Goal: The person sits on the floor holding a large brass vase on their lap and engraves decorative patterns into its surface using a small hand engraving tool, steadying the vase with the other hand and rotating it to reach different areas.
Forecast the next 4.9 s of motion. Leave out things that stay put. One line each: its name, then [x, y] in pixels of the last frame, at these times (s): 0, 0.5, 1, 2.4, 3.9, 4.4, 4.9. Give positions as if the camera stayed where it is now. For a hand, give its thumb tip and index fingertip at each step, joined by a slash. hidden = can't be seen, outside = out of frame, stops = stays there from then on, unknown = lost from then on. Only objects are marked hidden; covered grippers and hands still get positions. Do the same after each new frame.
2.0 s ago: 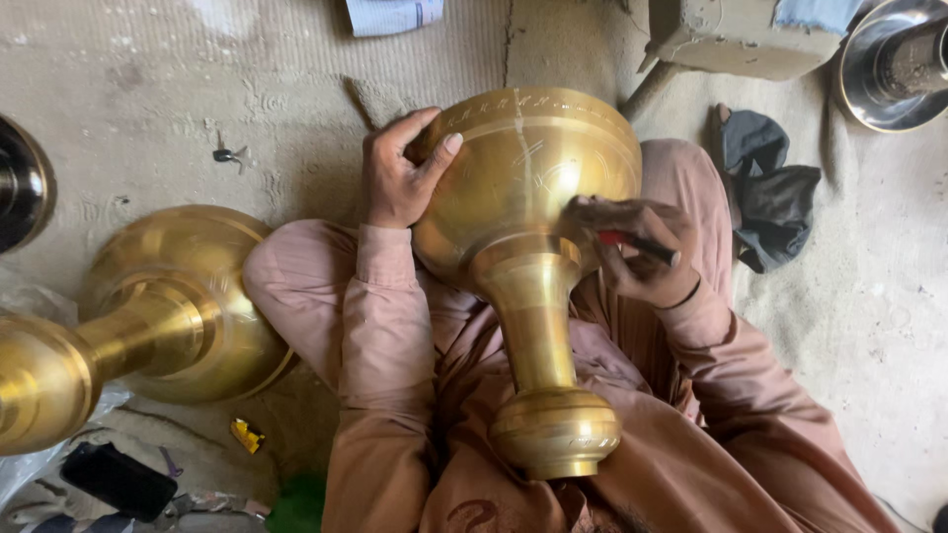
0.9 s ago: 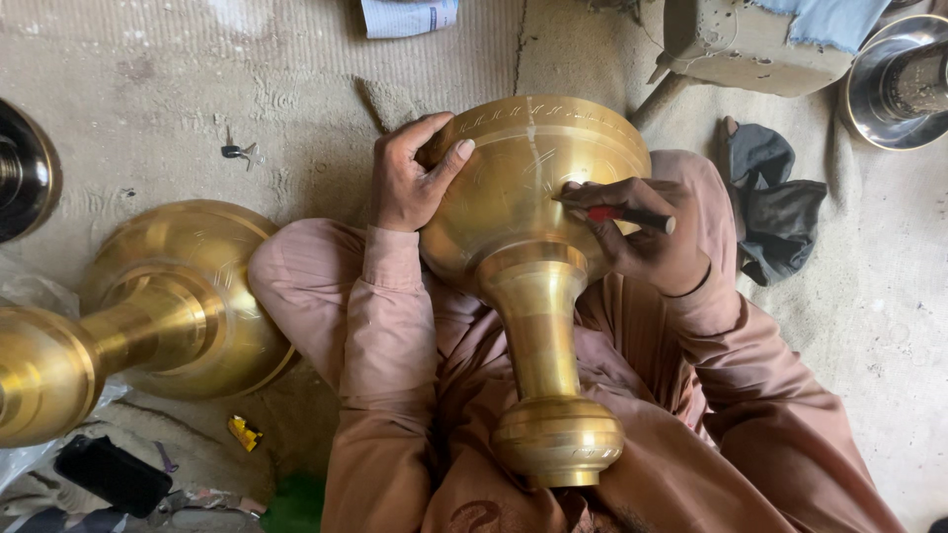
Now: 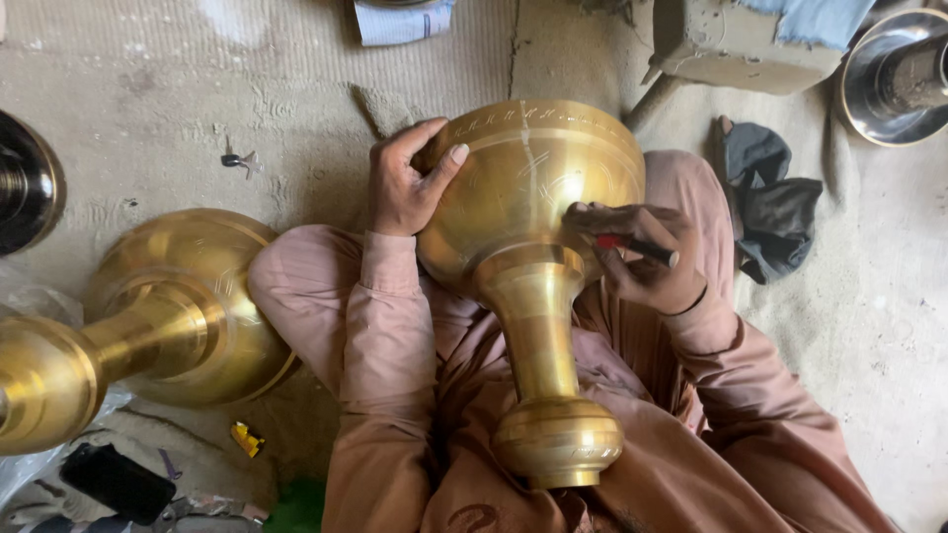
red-handled engraving tool: [615, 241] [616, 251] [612, 251] [582, 262] [594, 260] [585, 266] [617, 233]
right hand: [595, 241]/[589, 221] [593, 242]/[600, 229] [584, 232]/[596, 228] [551, 242]/[573, 253] [567, 233]/[579, 245] [554, 255]/[569, 260] [593, 224]/[601, 213]

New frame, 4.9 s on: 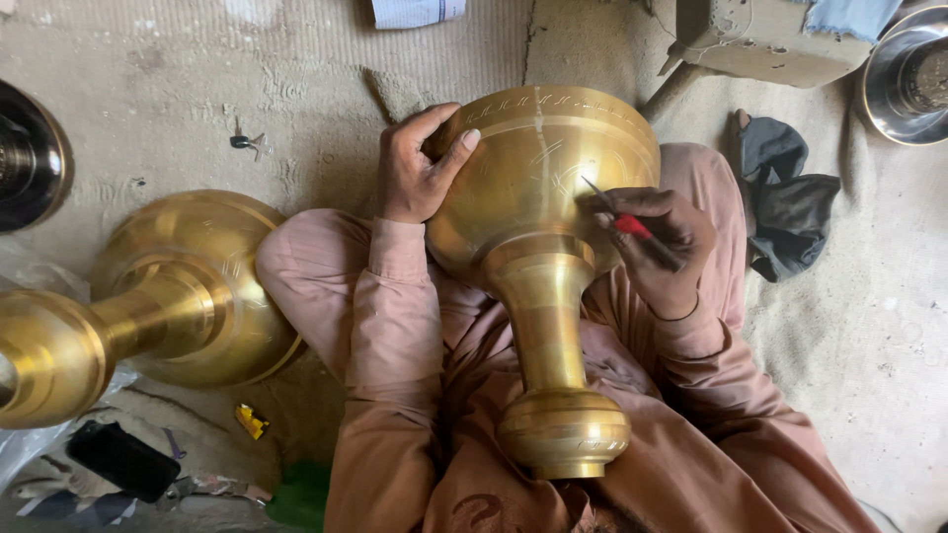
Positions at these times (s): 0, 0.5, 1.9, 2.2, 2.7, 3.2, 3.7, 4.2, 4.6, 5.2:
red-handled engraving tool: [631, 225] [614, 233] [610, 243] [616, 237] [618, 242] [632, 249] [609, 254] [602, 257] [605, 270] [603, 339]
left hand: [475, 132]/[459, 107] [477, 132]/[465, 106] [476, 132]/[464, 108] [481, 133]/[468, 108] [477, 134]/[463, 107] [475, 133]/[463, 108] [473, 135]/[458, 105] [473, 135]/[462, 109] [476, 134]/[464, 107] [423, 180]/[399, 192]
right hand: [606, 215]/[615, 203] [588, 220]/[594, 210] [585, 226]/[596, 220] [592, 221]/[598, 212] [592, 230]/[601, 224] [601, 230]/[613, 228] [579, 228]/[598, 238] [567, 235]/[588, 248] [578, 261]/[591, 269] [566, 334]/[580, 334]

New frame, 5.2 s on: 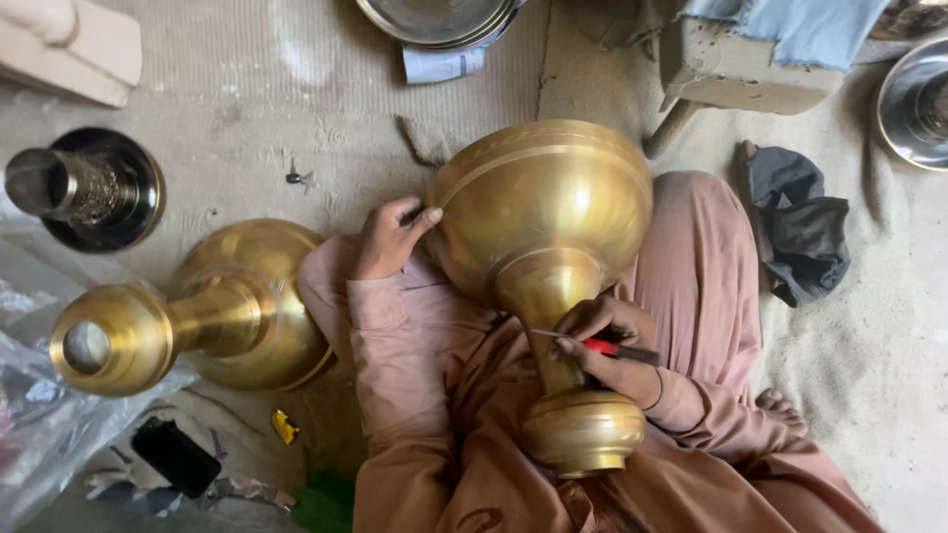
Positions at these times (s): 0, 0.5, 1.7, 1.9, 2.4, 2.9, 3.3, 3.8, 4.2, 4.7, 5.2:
red-handled engraving tool: [600, 346] [606, 259] [589, 251] [587, 255] [581, 260] [581, 259] [630, 224] [598, 211] [598, 206] [607, 222] [621, 248]
left hand: [443, 207]/[424, 220] [471, 177]/[465, 175] [473, 176]/[463, 174] [472, 177]/[466, 176] [473, 175]/[466, 173] [472, 174]/[466, 175] [472, 168]/[468, 169] stops
right hand: [565, 342]/[578, 342] [583, 252]/[594, 247] [558, 236]/[580, 246] [556, 238]/[580, 248] [550, 256]/[568, 257] [556, 262]/[564, 259] [604, 225]/[602, 214] [580, 214]/[573, 199] [575, 217]/[575, 201] [591, 225]/[580, 205] [602, 240]/[596, 227]

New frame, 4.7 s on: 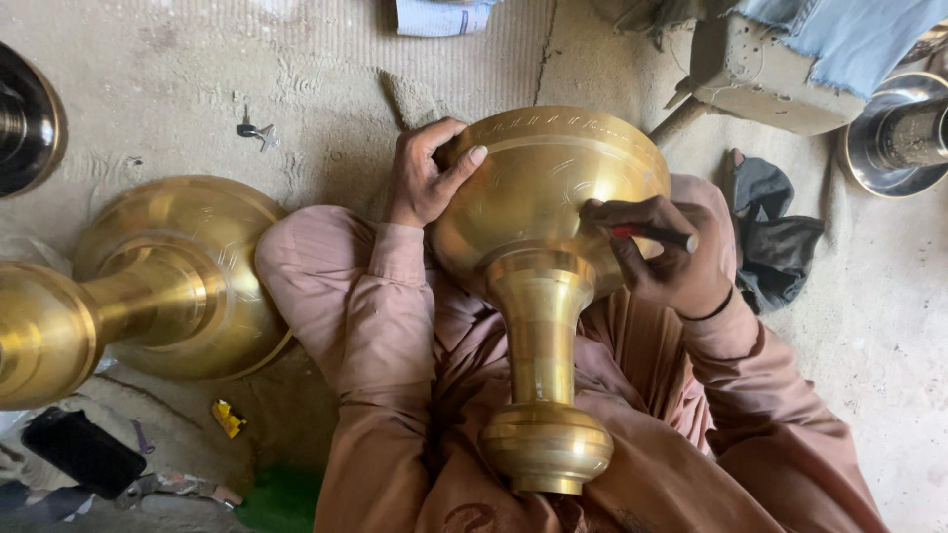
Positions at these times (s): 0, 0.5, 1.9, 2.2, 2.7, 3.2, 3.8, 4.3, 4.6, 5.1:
red-handled engraving tool: [630, 231] [632, 256] [622, 229] [623, 237] [626, 252] [626, 268] [611, 268] [611, 263] [606, 267] [596, 276]
right hand: [610, 232]/[605, 210] [611, 245]/[609, 231] [601, 226]/[604, 211] [601, 233]/[601, 213] [606, 245]/[613, 231] [608, 257]/[616, 238] [589, 251]/[604, 247] [588, 236]/[596, 242] [577, 240]/[593, 254] [568, 258]/[585, 265]

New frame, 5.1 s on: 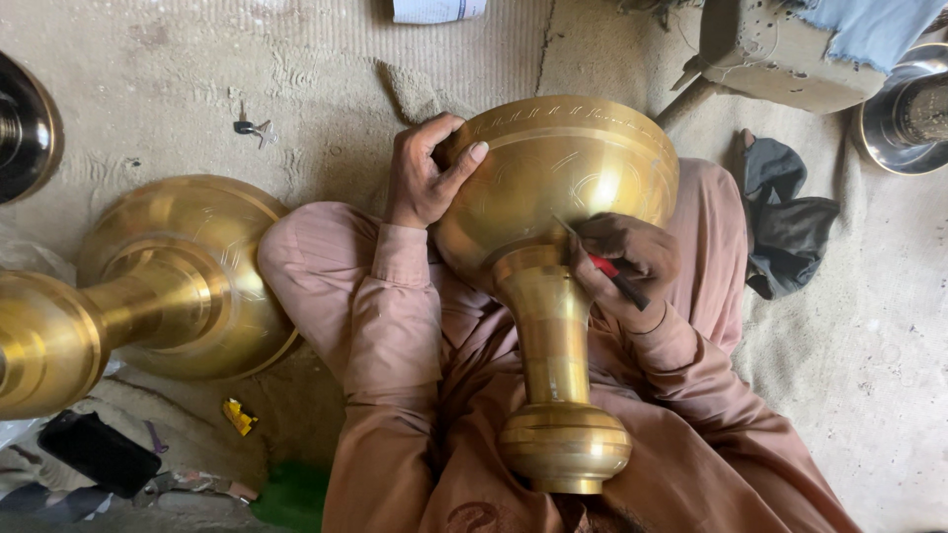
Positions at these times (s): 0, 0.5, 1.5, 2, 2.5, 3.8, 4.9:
red-handled engraving tool: [604, 266] [593, 272] [615, 261] [606, 270] [631, 253] [630, 240] [625, 250]
right hand: [576, 249]/[593, 256] [562, 265]/[574, 260] [589, 235]/[600, 244] [572, 259]/[589, 259] [602, 241]/[610, 239] [617, 231]/[614, 214] [609, 229]/[611, 221]

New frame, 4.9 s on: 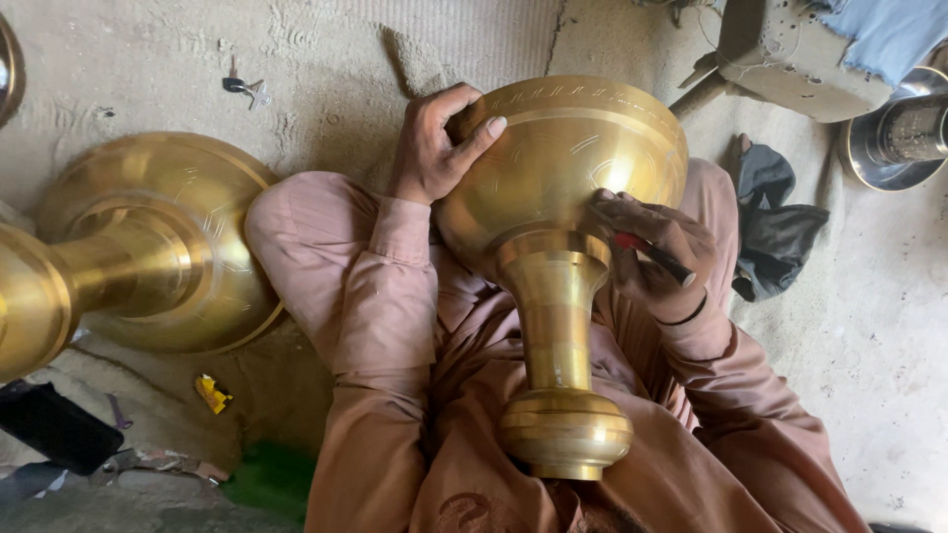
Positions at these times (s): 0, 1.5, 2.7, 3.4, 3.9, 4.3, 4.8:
red-handled engraving tool: [633, 243] [626, 259] [621, 260] [559, 352] [611, 342] [629, 250] [628, 227]
left hand: [503, 121]/[481, 122] [496, 123]/[476, 129] [497, 123]/[478, 126] [466, 128]/[454, 96] [477, 130]/[453, 139] [502, 121]/[492, 97] [506, 124]/[492, 102]
right hand: [617, 221]/[622, 213] [599, 230]/[611, 239] [586, 233]/[606, 244] [544, 360]/[546, 352] [576, 329]/[590, 330] [602, 232]/[612, 234] [605, 198]/[615, 210]

